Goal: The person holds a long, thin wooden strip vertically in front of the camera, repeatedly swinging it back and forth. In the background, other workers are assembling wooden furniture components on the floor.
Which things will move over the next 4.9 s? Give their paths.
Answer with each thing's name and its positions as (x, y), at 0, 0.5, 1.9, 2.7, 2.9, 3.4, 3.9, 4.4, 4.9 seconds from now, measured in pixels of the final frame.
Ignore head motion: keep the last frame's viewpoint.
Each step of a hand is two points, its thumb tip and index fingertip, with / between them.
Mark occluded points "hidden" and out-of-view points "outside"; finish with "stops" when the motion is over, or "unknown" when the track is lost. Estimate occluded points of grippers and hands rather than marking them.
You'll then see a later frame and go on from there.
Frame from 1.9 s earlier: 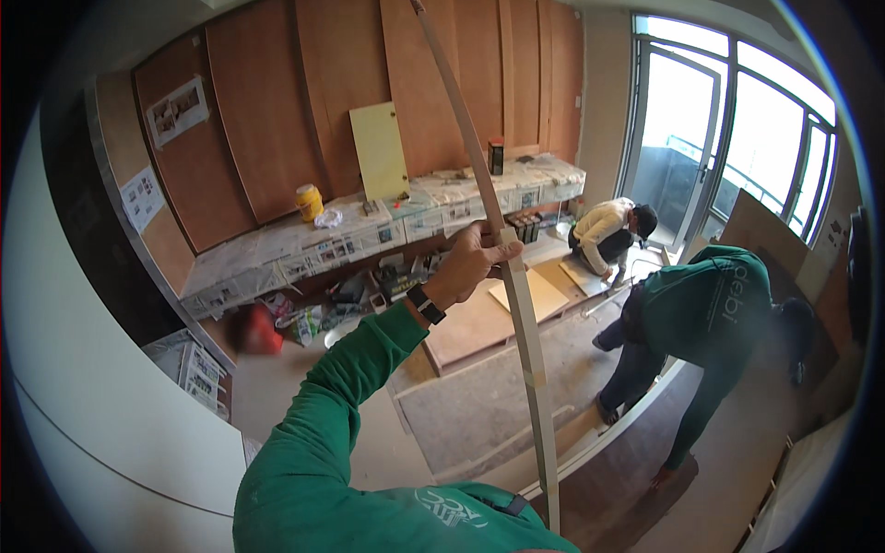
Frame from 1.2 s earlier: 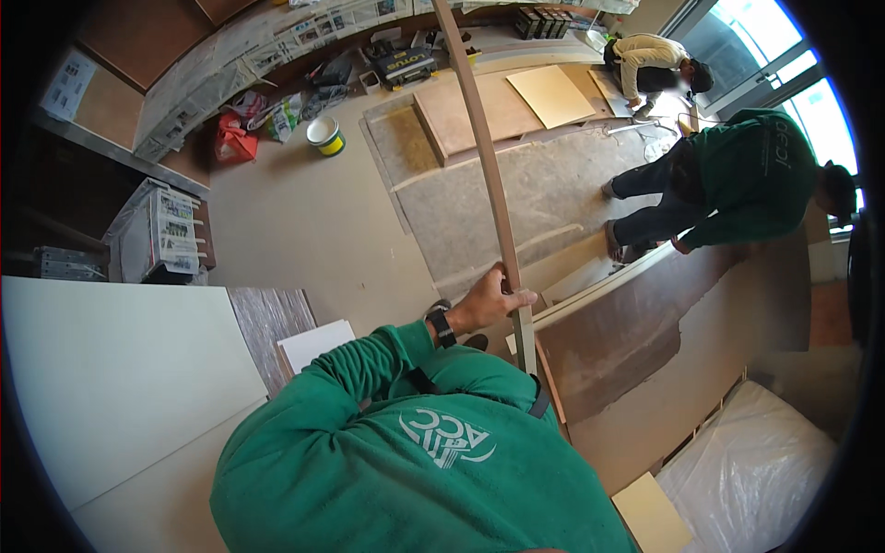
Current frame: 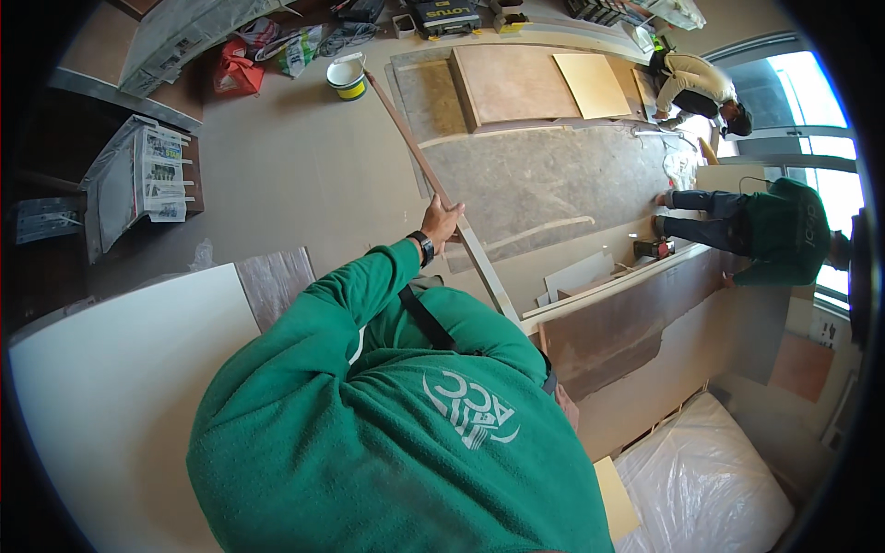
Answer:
paint roller on a long wooden pole: (498, 293) (483, 258) (485, 242) stops
left hand: (461, 204)/(443, 195) (440, 173)/(419, 171) (438, 165)/(429, 165) (442, 165)/(428, 165) (436, 156)/(428, 157) (441, 162)/(438, 164) (439, 164)/(428, 165) stops
right hand: (552, 399)/(555, 368) (547, 368)/(544, 329) (534, 350)/(545, 299) (544, 357)/(554, 305) (537, 341)/(547, 291) (545, 354)/(554, 302) (540, 348)/(549, 297) (530, 334)/(542, 286) (536, 346)/(548, 299)

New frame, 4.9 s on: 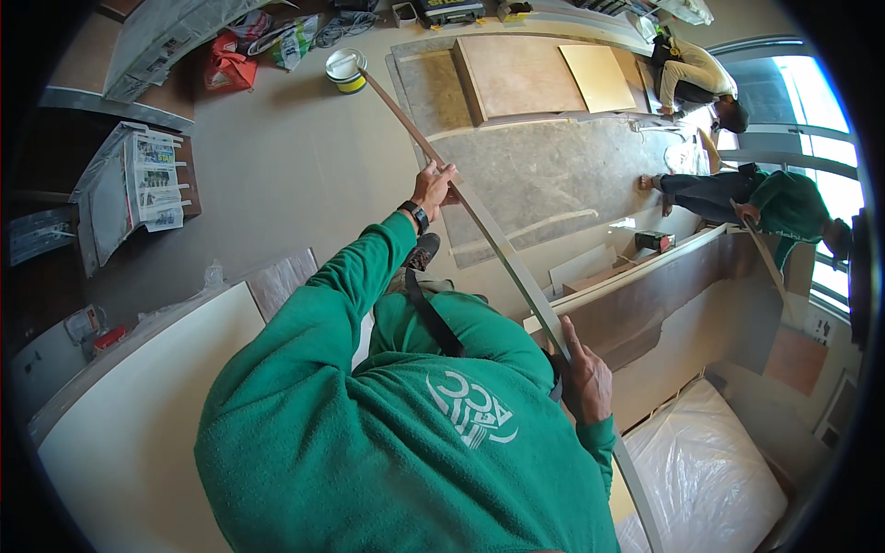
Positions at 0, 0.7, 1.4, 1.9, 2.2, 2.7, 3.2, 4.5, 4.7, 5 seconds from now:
paint roller on a long wooden pole: (506, 253) (510, 277) (513, 306) (511, 304) (513, 314) (507, 322) (504, 317) (702, 482) (694, 491) (724, 502)
left hand: (453, 166)/(437, 162) (463, 181)/(452, 182) (472, 211)/(461, 205) (464, 195)/(458, 198) (472, 214)/(468, 220) (478, 237)/(459, 238) (493, 248)/(475, 251) unknown
right hand: (556, 361)/(568, 318) (559, 385)/(571, 345) (553, 386)/(559, 361) (539, 369)/(539, 346) (551, 377)/(546, 362) (549, 381)/(544, 366) (570, 356)/(568, 335) (621, 427)/(624, 409) (617, 438)/(621, 421) (608, 446)/(611, 431)

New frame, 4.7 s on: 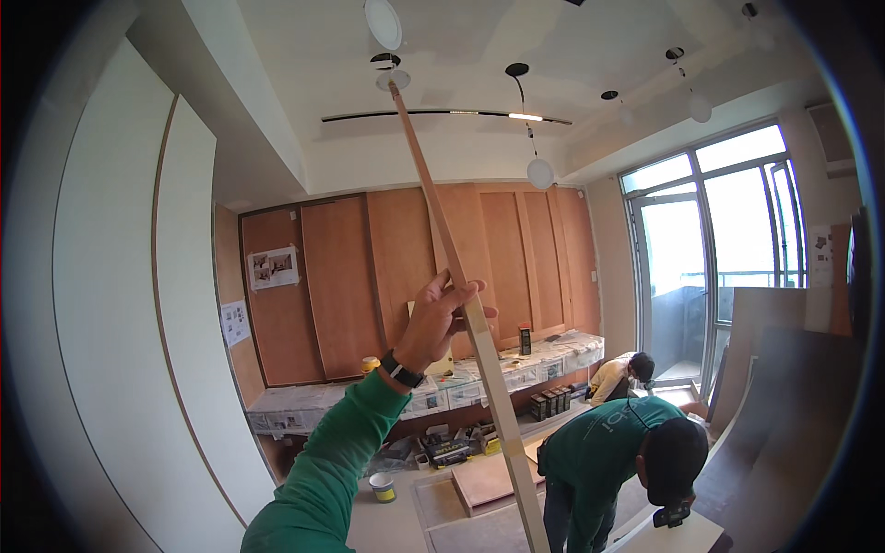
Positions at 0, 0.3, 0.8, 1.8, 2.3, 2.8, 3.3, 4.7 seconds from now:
paint roller on a long wooden pole: (510, 442) (538, 401) (522, 317) (474, 211) (452, 203) (447, 203) (477, 220) (539, 234)
left hand: (467, 284)/(470, 277) (504, 239)/(501, 238) (523, 255)/(514, 246) (525, 319)/(516, 310) (491, 277)/(487, 278) (486, 275)/(483, 277) (531, 331)/(517, 313) (609, 391)/(562, 340)
right hand: outside/(540, 550) outside outside outside (532, 500)/(542, 503) (527, 489)/(538, 492) (547, 541)/(556, 538) outside

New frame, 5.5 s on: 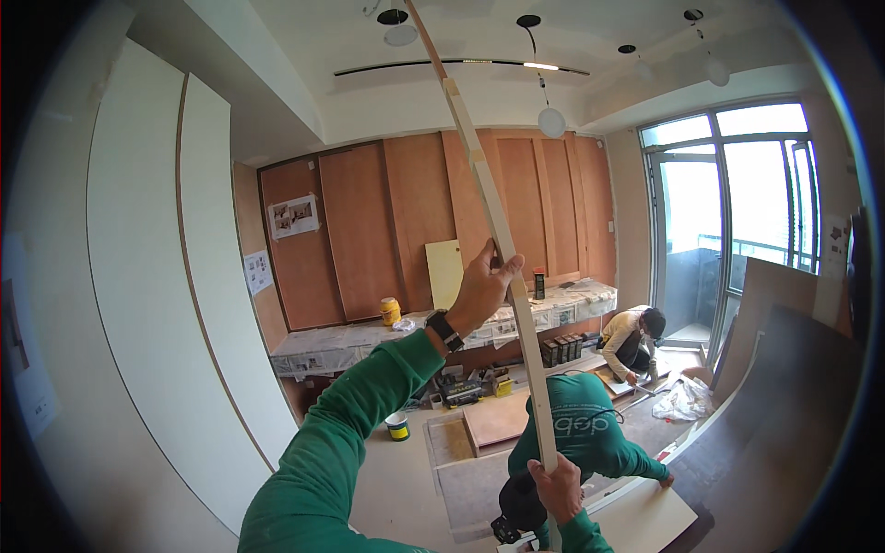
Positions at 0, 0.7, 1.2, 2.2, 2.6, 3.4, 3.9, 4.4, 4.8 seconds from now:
paint roller on a long wooden pole: (477, 159) (465, 154) (496, 165) (541, 183) (553, 171) (493, 156) (480, 160) (510, 159) (553, 167)
left hand: (519, 258)/(513, 248) (501, 224)/(498, 223) (549, 276)/(511, 242) (599, 351)/(554, 290) (610, 338)/(569, 281) (536, 245)/(527, 233) (518, 231)/(512, 224) (558, 265)/(531, 234) (614, 319)/(564, 257)
right hand: (533, 462)/(541, 466) (524, 418)/(533, 424) (545, 471)/(553, 477) (570, 526)/(572, 523) (580, 518)/(584, 511) (556, 444)/(563, 449) (545, 407)/(550, 413) (564, 461)/(570, 466) (584, 509)/(587, 502)

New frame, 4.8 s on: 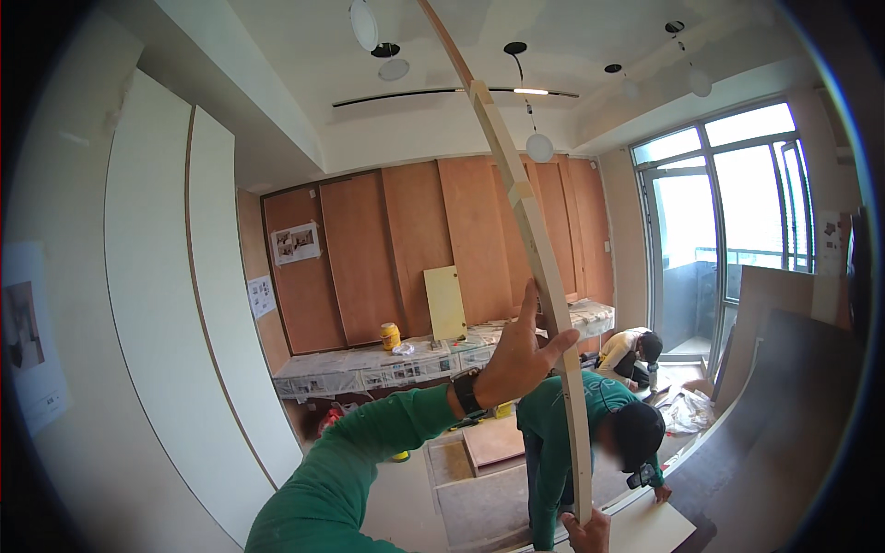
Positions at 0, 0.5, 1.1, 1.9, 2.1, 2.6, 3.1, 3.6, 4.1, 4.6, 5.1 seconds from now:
paint roller on a long wooden pole: (521, 195) (520, 193) (483, 183) (479, 184) (487, 186) (487, 192) (491, 202) (504, 205) (492, 216) (467, 211) (434, 206)
left hand: (577, 332)/(532, 277) (575, 324)/(534, 273) (526, 259)/(510, 241) (523, 247)/(512, 236) (529, 249)/(519, 238) (529, 272)/(510, 248) (536, 319)/(503, 272) (547, 346)/(508, 293) (535, 356)/(495, 303) (504, 337)/(472, 293) (461, 290)/(445, 266)
right hand: (567, 517)/(571, 510) (572, 514)/(576, 510) (558, 435)/(564, 442) (562, 406)/(568, 412) (567, 407)/(572, 414) (557, 445)/(562, 449) (538, 492)/(543, 492) (540, 518)/(543, 518) (532, 531)/(538, 523) (508, 513)/(519, 505) (479, 461)/(487, 466)

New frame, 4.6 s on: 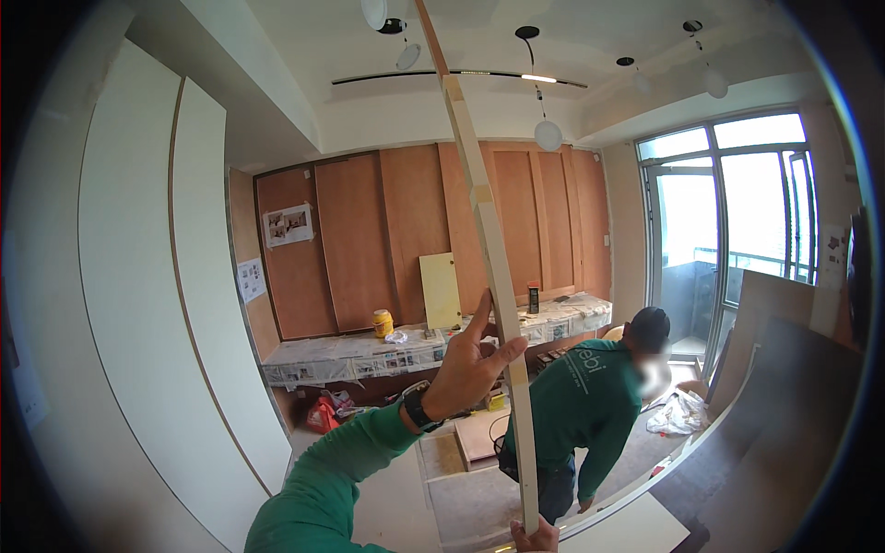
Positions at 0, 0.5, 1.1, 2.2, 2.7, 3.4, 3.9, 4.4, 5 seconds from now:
paint roller on a long wooden pole: (481, 196) (442, 190) (426, 196) (434, 195) (457, 202) (460, 206) (439, 191) (414, 176) (400, 182)
left hand: (522, 343)/(485, 291) (470, 285)/(452, 256) (449, 276)/(435, 251) (463, 328)/(438, 278) (486, 374)/(452, 306) (489, 369)/(457, 307) (473, 306)/(451, 267) (451, 252)/(448, 238) (439, 249)/(436, 250)
right hand: (511, 524)/(522, 515) (481, 468)/(489, 473) (461, 446)/(470, 451) (469, 514)/(481, 512) (486, 542)/(498, 527) (487, 533)/(496, 531) (486, 500)/(496, 504) (470, 449)/(483, 452) (457, 437)/(467, 442)

